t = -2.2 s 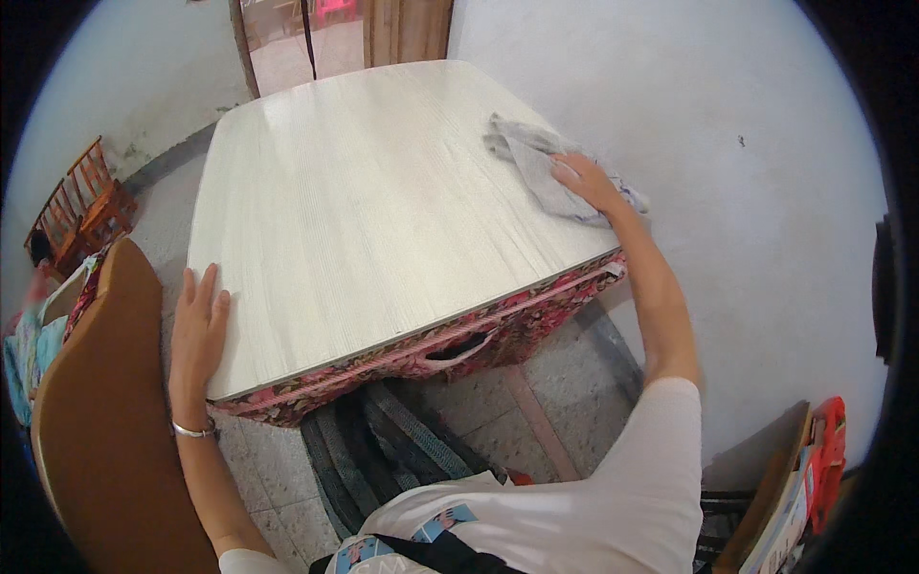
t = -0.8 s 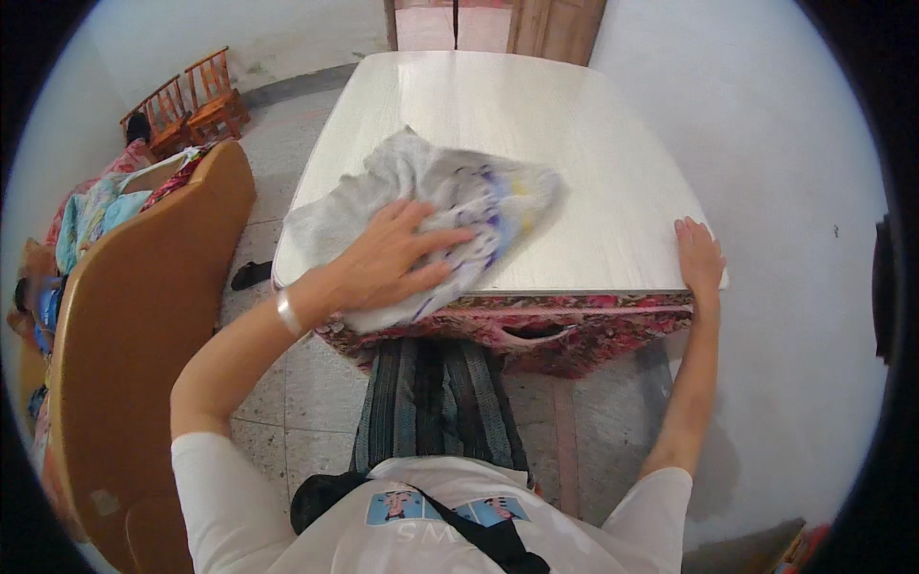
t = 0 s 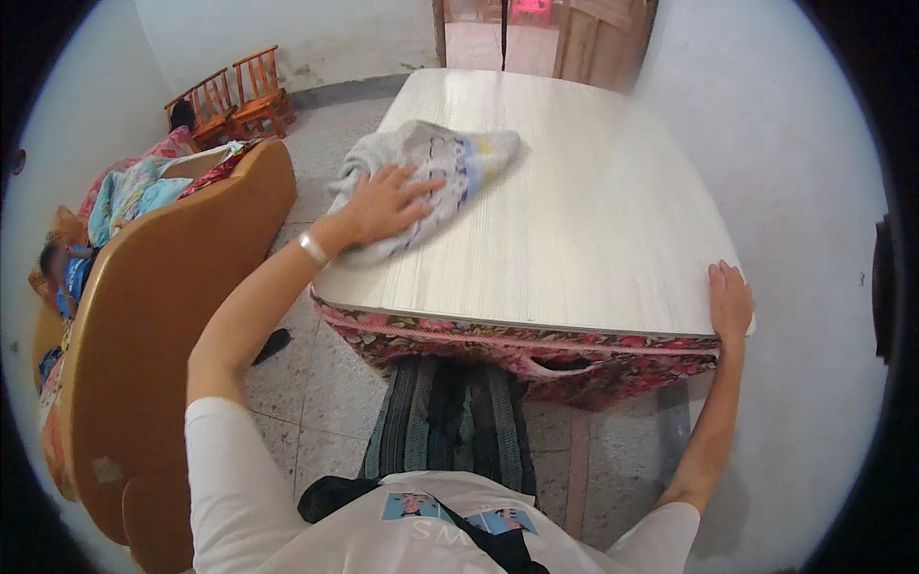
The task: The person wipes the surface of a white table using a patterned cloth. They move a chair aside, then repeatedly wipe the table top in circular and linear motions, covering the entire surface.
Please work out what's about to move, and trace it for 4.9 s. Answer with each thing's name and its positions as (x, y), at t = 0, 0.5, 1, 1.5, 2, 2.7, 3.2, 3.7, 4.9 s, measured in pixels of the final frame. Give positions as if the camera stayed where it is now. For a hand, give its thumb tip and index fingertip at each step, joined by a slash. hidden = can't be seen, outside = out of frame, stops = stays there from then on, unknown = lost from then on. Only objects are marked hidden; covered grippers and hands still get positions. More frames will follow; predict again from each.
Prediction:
grey patterned cloth: (412, 179) (410, 163) (487, 258) (436, 166) (489, 291) (491, 248) (464, 266) (555, 204) (500, 267)
left hand: (425, 211)/(438, 183) (420, 176)/(425, 152) (504, 315)/(535, 280) (460, 187)/(467, 163) (442, 302)/(473, 264) (474, 266)/(475, 209) (428, 300)/(463, 274) (561, 222)/(574, 201) (491, 275)/(524, 258)

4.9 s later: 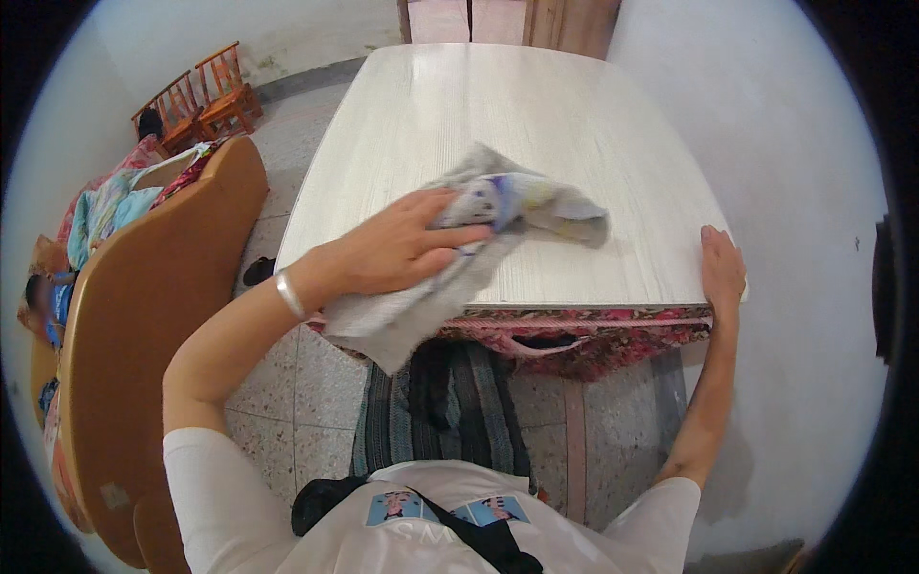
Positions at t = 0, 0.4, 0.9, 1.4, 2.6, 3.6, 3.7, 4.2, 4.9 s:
grey patterned cloth: (459, 244) (354, 139) (340, 219) (547, 227) (549, 222) (661, 187) (665, 157) (589, 226) (668, 236)
left hand: (451, 253)/(486, 231) (352, 133)/(364, 116) (326, 248)/(340, 212) (560, 231)/(574, 201) (531, 230)/(556, 195) (397, 258)/(397, 219) stops
right hand: (704, 231)/(709, 231) (697, 228)/(704, 226) (696, 227)/(706, 226) (706, 227)/(704, 226) (712, 223)/(722, 213) (698, 132)/(689, 117) (715, 108)/(696, 101) (602, 185)/(604, 163) (658, 230)/(671, 218)

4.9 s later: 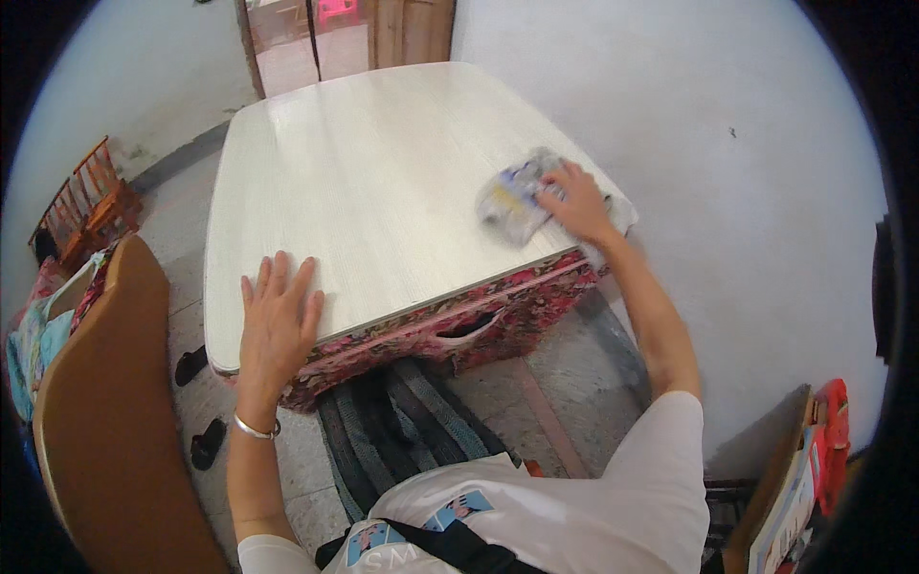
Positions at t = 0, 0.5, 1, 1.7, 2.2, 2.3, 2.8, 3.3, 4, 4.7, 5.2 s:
grey patterned cloth: (546, 198) (578, 192) (556, 208) (551, 225) (514, 206) (464, 251) (558, 158) (468, 261) (387, 234) (449, 242) (517, 204)
right hand: (535, 196)/(544, 181) (575, 187)/(579, 153) (550, 199)/(563, 160) (536, 215)/(542, 180) (500, 207)/(503, 174) (456, 252)/(447, 208) (553, 149)/(565, 121) (450, 268)/(414, 231) (380, 242)/(350, 209) (439, 245)/(424, 205) (501, 202)/(510, 167)

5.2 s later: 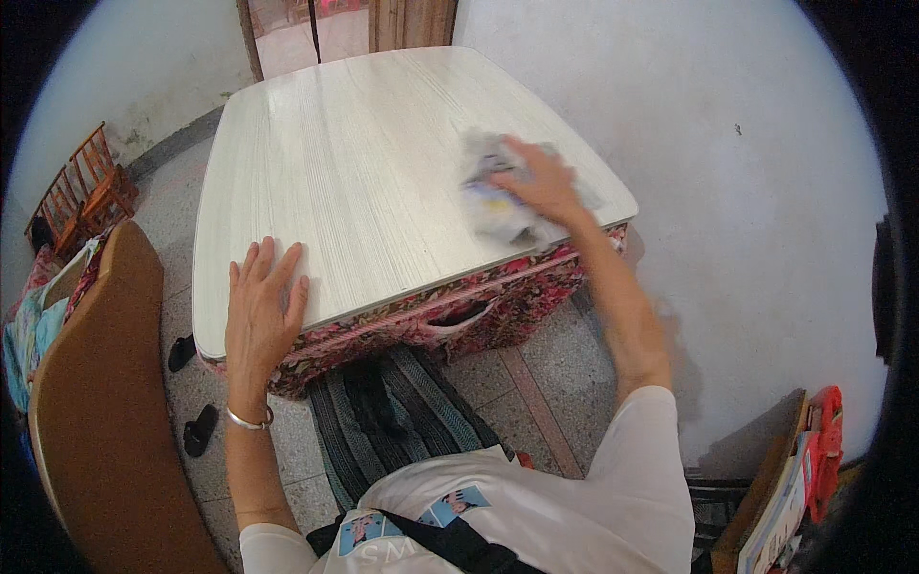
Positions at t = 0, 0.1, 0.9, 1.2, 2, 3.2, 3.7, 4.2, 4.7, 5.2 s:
grey patterned cloth: (517, 189) (443, 223) (387, 275) (465, 145) (389, 212) (424, 155) (332, 272) (395, 158) (248, 232) (241, 290)
left hand: (301, 281)/(292, 247) (297, 280)/(290, 245) (245, 289)/(222, 258) (251, 287)/(232, 259) (253, 285)/(233, 260) (245, 285)/(233, 261) (235, 289)/(218, 256) (227, 287)/(211, 254) (182, 318)/(164, 283) (201, 347)/(204, 316)
right hand: (501, 187)/(511, 151) (453, 220)/(452, 176) (358, 299)/(347, 233) (441, 150)/(450, 127) (354, 170)/(371, 127) (389, 149)/(402, 120) (300, 303)/(278, 248) (356, 161)/(363, 128) (230, 268)/(215, 225) (225, 334)/(201, 290)

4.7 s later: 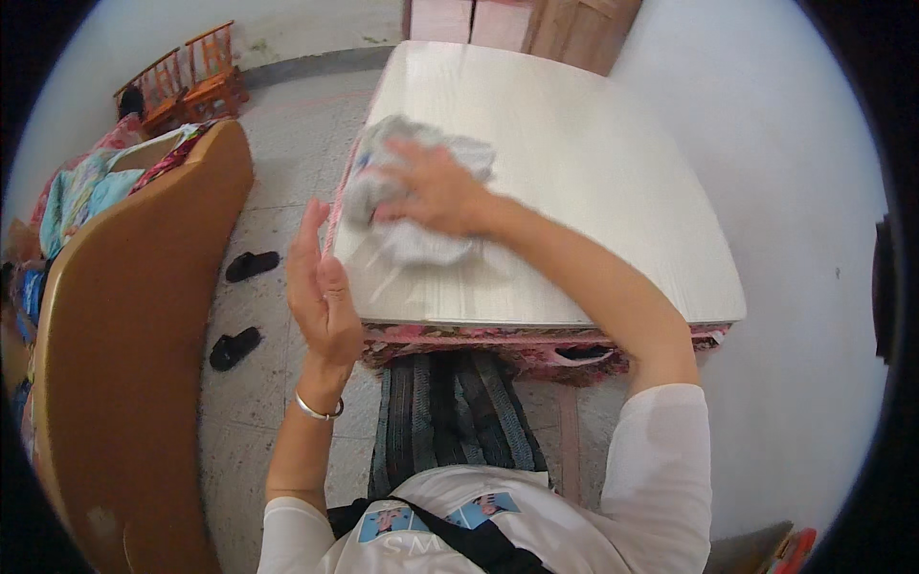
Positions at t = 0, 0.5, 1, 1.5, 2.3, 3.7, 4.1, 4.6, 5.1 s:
grey patterned cloth: (416, 189) (393, 248) (402, 183) (458, 152) (534, 172) (650, 230) (642, 271) (687, 224) (714, 270)
left hand: (333, 257)/(316, 207) (320, 289)/(327, 255) (340, 290)/(321, 245) (353, 291)/(346, 253) (343, 290)/(347, 249) (326, 289)/(332, 245) (324, 284)/(329, 244) (324, 284)/(330, 243) (313, 288)/(320, 246)
right hand: (385, 219)/(376, 166) (358, 287)/(340, 228) (370, 204)/(367, 158) (420, 160)/(424, 124) (506, 170)/(510, 136) (627, 234)/(633, 201) (623, 266)/(633, 228) (673, 211)/(686, 196) (708, 259)/(724, 246)

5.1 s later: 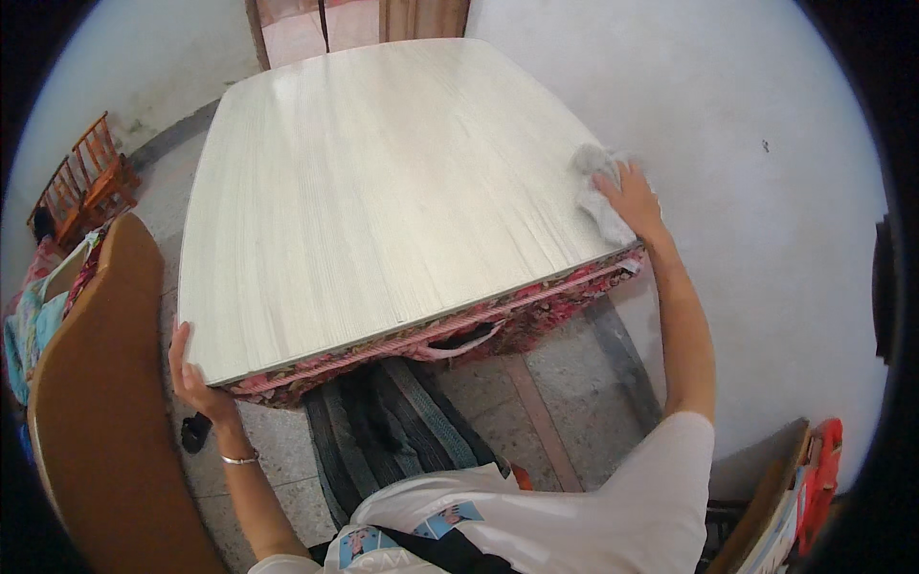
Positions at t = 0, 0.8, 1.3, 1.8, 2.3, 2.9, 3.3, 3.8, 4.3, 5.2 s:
grey patterned cloth: (610, 191) (506, 217) (469, 236) (469, 236) (469, 236) (490, 248) (616, 207) (271, 317) (316, 319) (228, 226)
orange wooden chair: (521, 476) (521, 476) (533, 502) (547, 488) (523, 451) (520, 443) (520, 443) (520, 443) hidden hidden
left hand: (187, 365)/(186, 323) (187, 353)/(186, 312) (176, 353)/(175, 312) (185, 392)/(180, 348) (188, 373)/(183, 331) (192, 362)/(187, 323) (194, 358)/(191, 319) (208, 346)/(202, 310) (184, 364)/(179, 319) (202, 365)/(196, 329)
right hand: (597, 181)/(615, 160) (475, 225)/(480, 169) (497, 458)/(508, 447) (510, 467)/(518, 468) (494, 437)/(500, 435) (450, 263)/(453, 205) (589, 191)/(607, 166) (247, 379)/(213, 336) (318, 387)/(264, 340) (213, 254)/(197, 211)

